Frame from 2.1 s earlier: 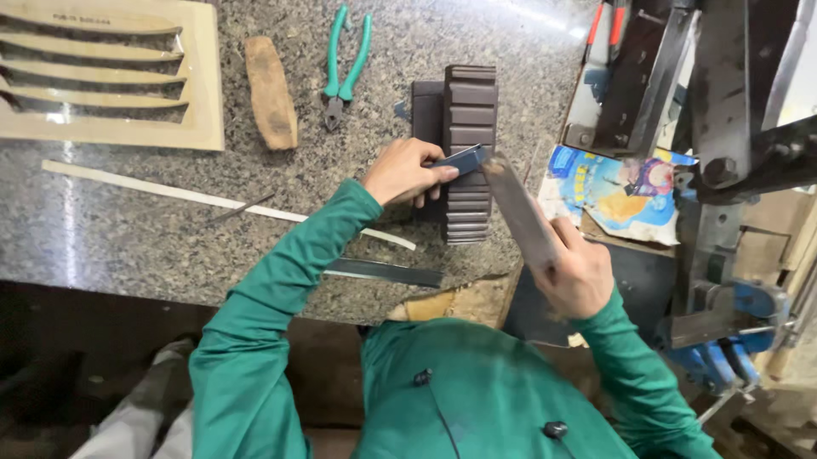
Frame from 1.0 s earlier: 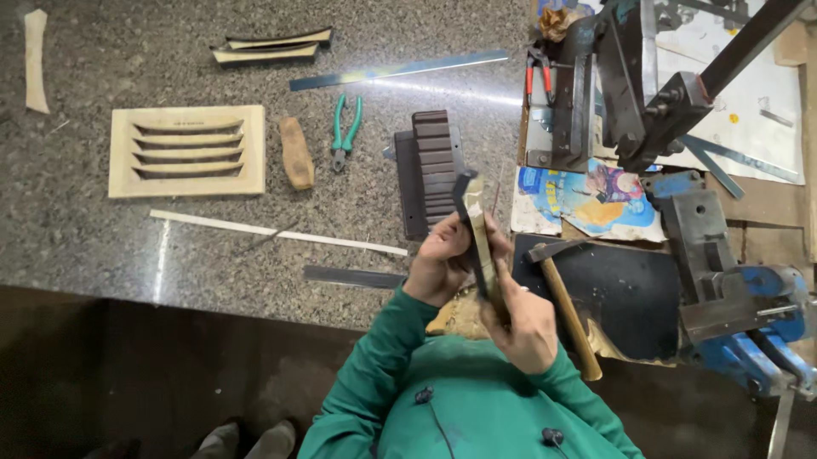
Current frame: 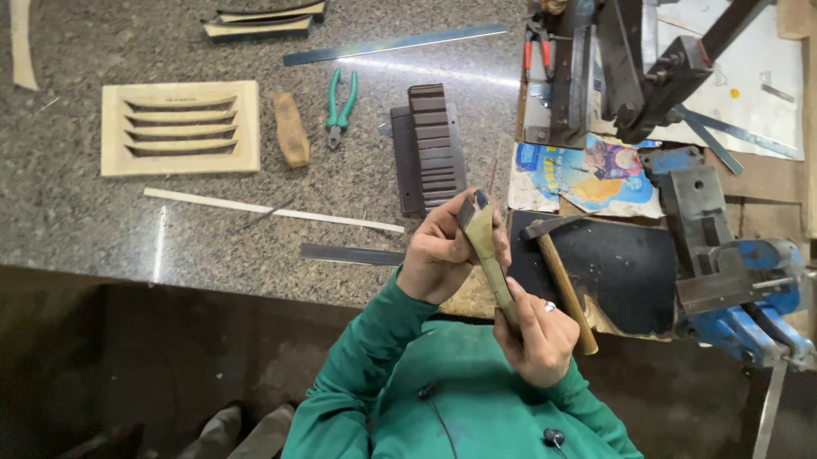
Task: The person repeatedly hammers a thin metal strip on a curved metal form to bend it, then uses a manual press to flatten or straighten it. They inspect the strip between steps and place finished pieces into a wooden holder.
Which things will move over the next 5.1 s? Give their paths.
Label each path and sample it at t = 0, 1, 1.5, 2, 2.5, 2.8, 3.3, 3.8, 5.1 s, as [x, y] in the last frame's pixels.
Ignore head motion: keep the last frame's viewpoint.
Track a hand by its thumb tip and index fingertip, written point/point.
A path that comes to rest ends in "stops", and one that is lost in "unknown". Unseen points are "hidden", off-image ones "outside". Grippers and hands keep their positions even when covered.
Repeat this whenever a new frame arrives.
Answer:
bent blue steel strip: [477, 250] [598, 343] [632, 361] [679, 259] [695, 201] [678, 183] [667, 185] [671, 186] [767, 219]
curved wooden template piece: [493, 265] [587, 368] [614, 347] [616, 253] [597, 277] stops
long steel press lever: [771, 408] [771, 408] [771, 408] [771, 408] outside outside [763, 426] [757, 437] outside
left hand: [465, 251]/[491, 215] [619, 344]/[628, 318] [629, 327]/[619, 309] [682, 275]/[685, 257] [726, 222]/[741, 219] [694, 208]/[711, 206] [690, 207]/[705, 204] [690, 210]/[709, 205] [766, 235]/[803, 227]
right hand: [500, 303]/[515, 276] [609, 408]/[600, 400] [647, 390]/[638, 373] [632, 279]/[642, 268] outside outside outside outside [748, 437]/[772, 425]

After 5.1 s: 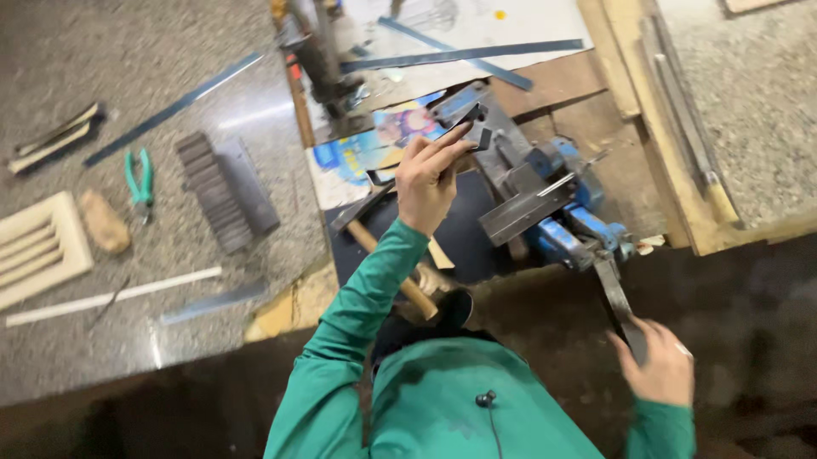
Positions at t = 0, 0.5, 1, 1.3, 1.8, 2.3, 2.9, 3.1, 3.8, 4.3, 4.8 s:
bent blue steel strip: [440, 148] [333, 243] [281, 256] [292, 247] [276, 264] [277, 269] [260, 267] [225, 299] [198, 295] [176, 301] [157, 305]
curved wooden template piece: [431, 245] [419, 212] [316, 224] [305, 237] [287, 252] [294, 263] [282, 277] [237, 296] [207, 292] [189, 296] [172, 302]
long steel press lever: [622, 312] [586, 298] stops
left hand: [456, 161]/[469, 142] [316, 223]/[313, 204] [242, 237]/[246, 211] [261, 230]/[262, 208] [249, 263]/[234, 246] [255, 270]/[247, 254] [248, 284]/[223, 275] [165, 313]/[148, 264] [117, 293]/[115, 240] [96, 304]/[79, 251] [94, 314]/[76, 263]
right hand: [611, 340]/[634, 318] [423, 239]/[428, 222] [331, 291]/[325, 261] [339, 283]/[324, 260] [331, 291]/[317, 273] [336, 295]/[317, 278] [313, 301]/[304, 287] [315, 320]/[282, 297] [271, 321]/[235, 283] [252, 313]/[228, 285] [230, 317]/[201, 286]

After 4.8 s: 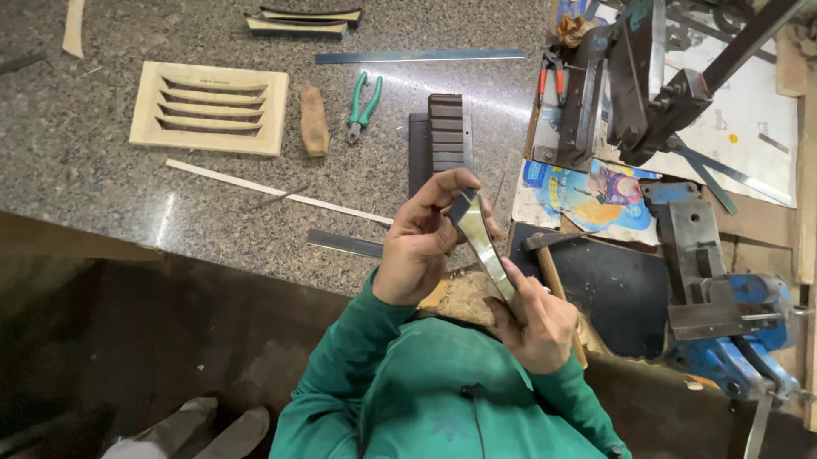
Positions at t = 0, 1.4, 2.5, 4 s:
bent blue steel strip: [477, 252] [573, 313] [463, 271] [449, 268]
curved wooden template piece: [490, 258] [599, 323] [442, 276] [470, 278]
left hand: [459, 234]/[473, 181] [620, 351]/[588, 286] [447, 282]/[442, 212] [446, 274]/[461, 230]
right hand: [490, 294]/[508, 256] [591, 342]/[586, 311] [468, 305]/[463, 291] [452, 296]/[479, 271]

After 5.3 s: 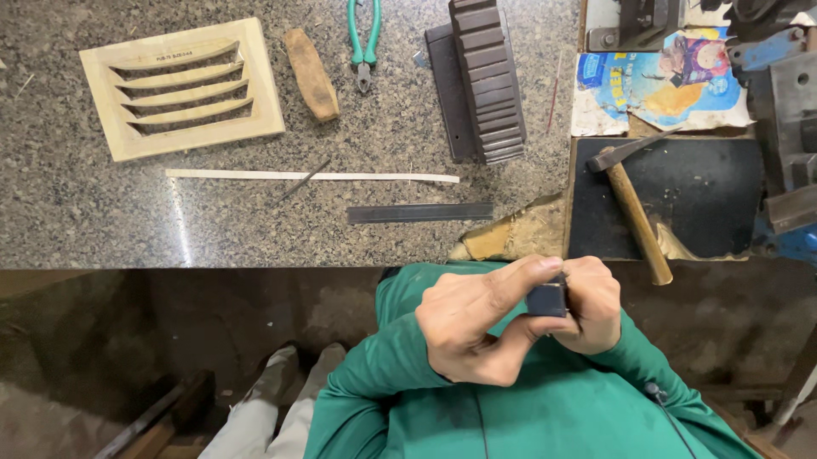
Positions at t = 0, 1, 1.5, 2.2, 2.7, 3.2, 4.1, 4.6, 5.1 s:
bent blue steel strip: [548, 298] [516, 248] [534, 252] [499, 242] [516, 235] [498, 210] [379, 206] stops
curved wooden template piece: hidden [514, 260] [532, 268] [495, 256] [512, 250] [497, 221] [381, 213] stops
left hand: [557, 320]/[549, 262] [403, 249]/[412, 190] [444, 240]/[423, 223] [377, 242]/[364, 190] [395, 248]/[381, 194] [417, 224]/[409, 191] [331, 228]/[321, 209] [320, 233]/[328, 215] [329, 233]/[326, 213]
right hand: [528, 323]/[548, 298] [565, 283]/[585, 250] [595, 264]/[618, 240] [587, 276]/[614, 252] [619, 274]/[618, 244] [572, 228]/[561, 212] [430, 195]/[433, 185] [427, 207]/[420, 198] [428, 211]/[420, 200]

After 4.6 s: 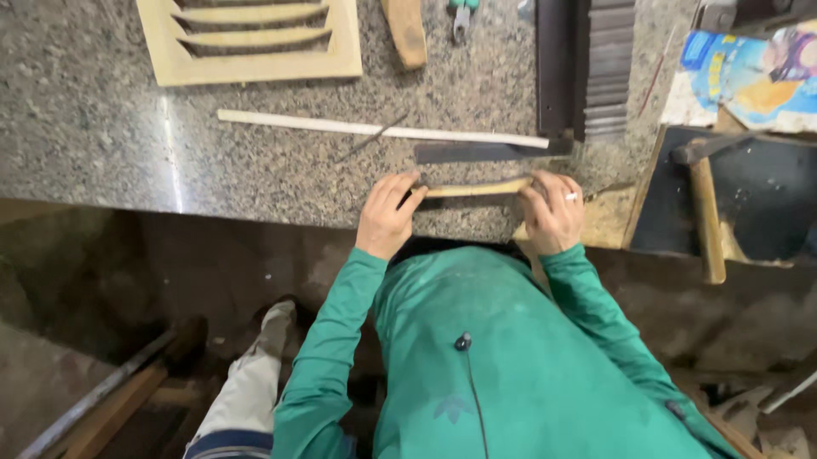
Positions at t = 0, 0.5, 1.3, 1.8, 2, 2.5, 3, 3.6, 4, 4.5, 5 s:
bent blue steel strip: [475, 184] [473, 189] [459, 193] [450, 195] [463, 204] [494, 284] [518, 334] [522, 327] [565, 322] [526, 241] [564, 202]
curved wooden template piece: [475, 191] [473, 196] [459, 198] [451, 201] [463, 210] [519, 287] [528, 300] [541, 317] [552, 331] [558, 261] [542, 207]
left hand: [406, 205]/[422, 188] [415, 207]/[421, 185] [411, 204]/[419, 186] [414, 203]/[421, 184] [417, 212]/[416, 186] [506, 327]/[468, 264] [507, 365]/[487, 317] [488, 337]/[515, 314] [504, 301]/[501, 290] [538, 273]/[540, 218] [532, 238]/[536, 197]
right hand: [526, 194]/[524, 184] [525, 197]/[523, 186] [472, 207]/[465, 189] [456, 205]/[452, 188] [468, 216]/[465, 198] [535, 289]/[536, 257] [521, 322]/[541, 277] [545, 316]/[570, 288] [579, 321]/[588, 307] [547, 274]/[565, 239] [533, 251]/[533, 225]

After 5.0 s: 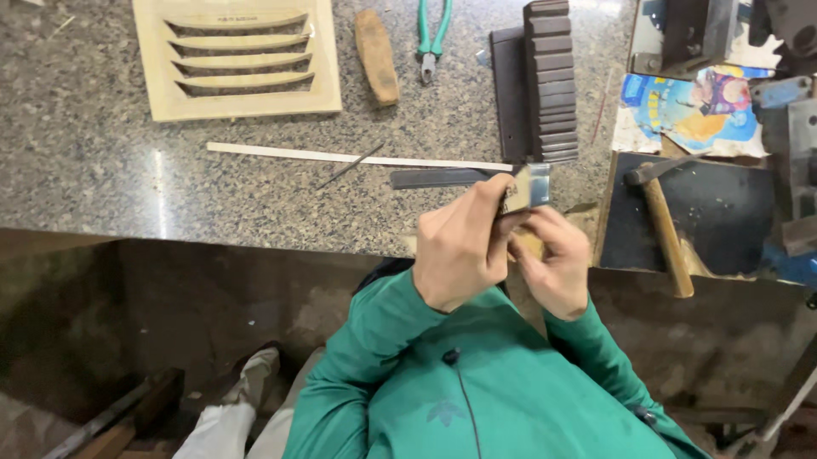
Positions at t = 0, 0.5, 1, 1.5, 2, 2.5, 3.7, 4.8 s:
wooden-handled hammer: [664, 229] [664, 229] [664, 229] [645, 230] [665, 102] [613, 77] [619, 103] [687, 175]
bent blue steel strip: [536, 187] [463, 222] [553, 166] [544, 101] [551, 95] [544, 93] [550, 99] [564, 147]
curved wooden template piece: [517, 194] [450, 234] [539, 158] hidden hidden hidden hidden [573, 148]
left hand: [510, 218]/[510, 176] [542, 234]/[559, 203] [554, 164]/[544, 160] [542, 100]/[521, 118] [546, 92]/[524, 110] [550, 91]/[524, 108] [550, 97]/[523, 118] [549, 124]/[577, 130]
right hand: [513, 241]/[511, 216] [582, 233]/[600, 204] [604, 189]/[640, 147] [634, 202]/[629, 189] [634, 127]/[646, 87] [601, 103]/[606, 68] [608, 126]/[612, 85] [574, 201]/[608, 145]

